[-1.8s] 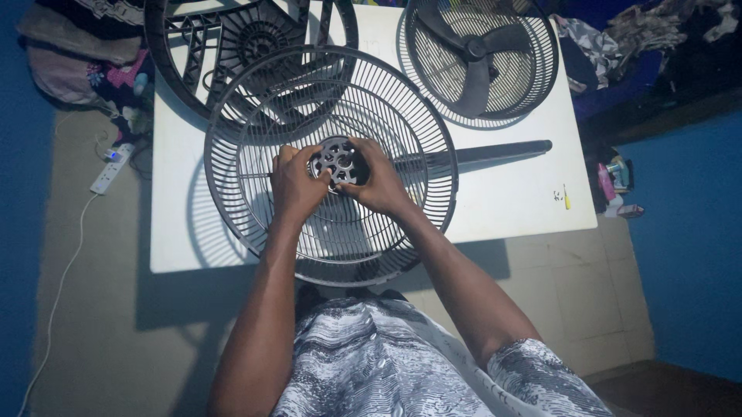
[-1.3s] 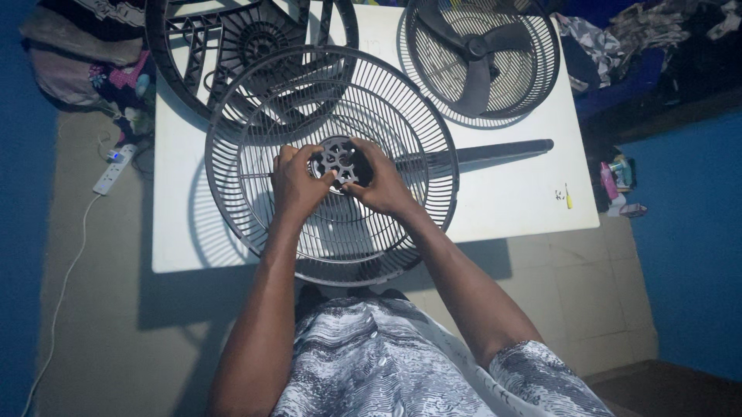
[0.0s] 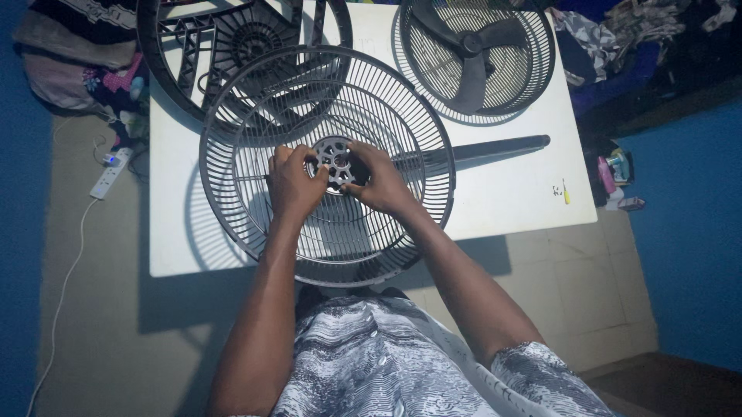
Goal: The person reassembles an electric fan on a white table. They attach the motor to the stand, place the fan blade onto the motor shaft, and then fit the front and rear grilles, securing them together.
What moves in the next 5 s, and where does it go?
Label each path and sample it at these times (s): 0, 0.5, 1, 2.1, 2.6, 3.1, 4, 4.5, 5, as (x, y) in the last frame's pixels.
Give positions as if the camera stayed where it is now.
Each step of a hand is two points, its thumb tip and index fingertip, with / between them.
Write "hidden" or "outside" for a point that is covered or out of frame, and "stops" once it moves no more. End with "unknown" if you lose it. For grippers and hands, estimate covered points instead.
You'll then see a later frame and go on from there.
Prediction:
left hand: (326, 170)/(313, 158) (323, 160)/(311, 151) (334, 146)/(303, 141) (330, 162)/(303, 141) (344, 183)/(308, 145) (335, 187)/(307, 143) (327, 186)/(310, 144) (327, 188)/(313, 146) (333, 190)/(316, 148)
right hand: (343, 189)/(352, 144) (349, 194)/(361, 154) (356, 205)/(363, 172) (364, 192)/(369, 174) (366, 183)/(370, 159) (361, 194)/(365, 169) (343, 192)/(354, 139) (345, 186)/(367, 152) (340, 191)/(370, 159)

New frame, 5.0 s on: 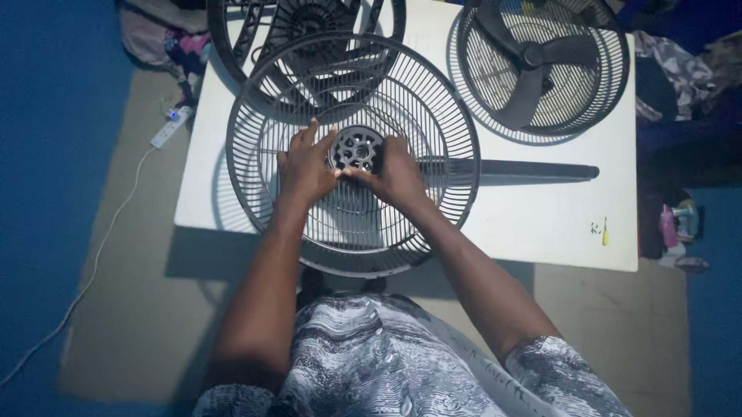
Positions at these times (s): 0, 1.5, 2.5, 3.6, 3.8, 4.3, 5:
right hand: (347, 177)/(384, 151) (356, 181)/(391, 163) (370, 180)/(389, 131) (350, 178)/(392, 151) (350, 177)/(394, 152) (350, 176)/(395, 155) (353, 175)/(392, 158)

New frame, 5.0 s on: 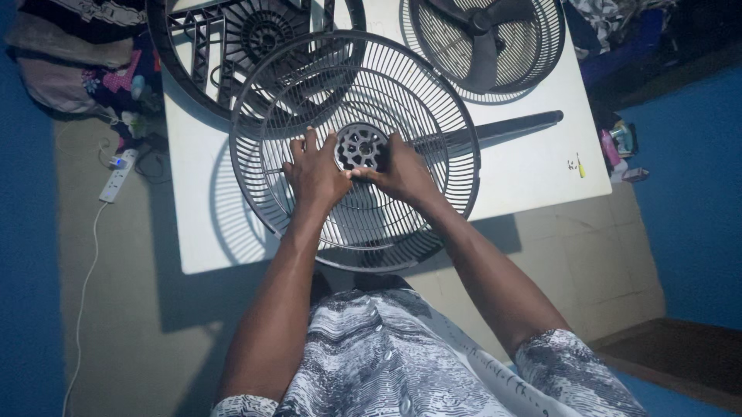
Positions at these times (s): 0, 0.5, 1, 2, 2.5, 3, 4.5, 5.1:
left hand: (351, 177)/(333, 136) (352, 178)/(335, 136) (352, 179)/(335, 136) (362, 183)/(333, 138) (374, 192)/(336, 146) (347, 184)/(340, 142) (369, 189)/(336, 144) (351, 185)/(330, 142)
right hand: (355, 178)/(387, 152) (372, 181)/(377, 130) (367, 183)/(390, 133) (381, 170)/(389, 148) (389, 163)/(385, 137) (380, 191)/(384, 165) (377, 169)/(374, 138) (374, 191)/(377, 166)

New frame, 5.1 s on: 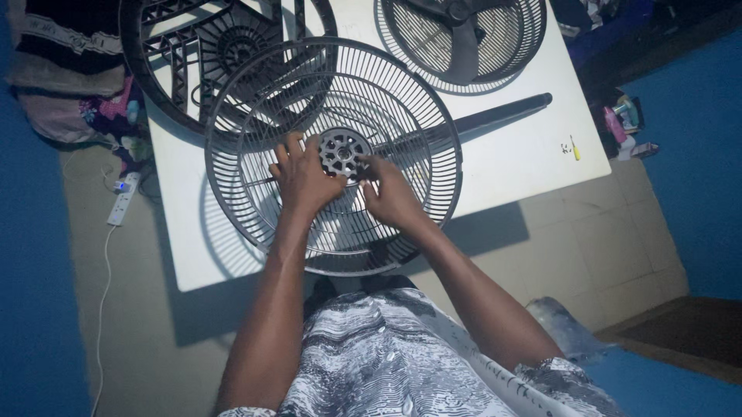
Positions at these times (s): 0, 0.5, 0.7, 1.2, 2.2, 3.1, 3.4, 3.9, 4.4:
left hand: (342, 181)/(316, 140) (348, 182)/(319, 142) (328, 175)/(309, 140) (349, 181)/(316, 143) (346, 191)/(307, 143) (345, 199)/(307, 144) (346, 199)/(306, 145) (347, 205)/(307, 146) (353, 206)/(310, 148)
right hand: (364, 184)/(366, 159) (361, 169)/(359, 138) (358, 177)/(359, 150) (361, 158)/(358, 125) (349, 183)/(351, 133) (334, 180)/(359, 141) (345, 188)/(339, 137) (329, 184)/(359, 143) (358, 195)/(337, 143)

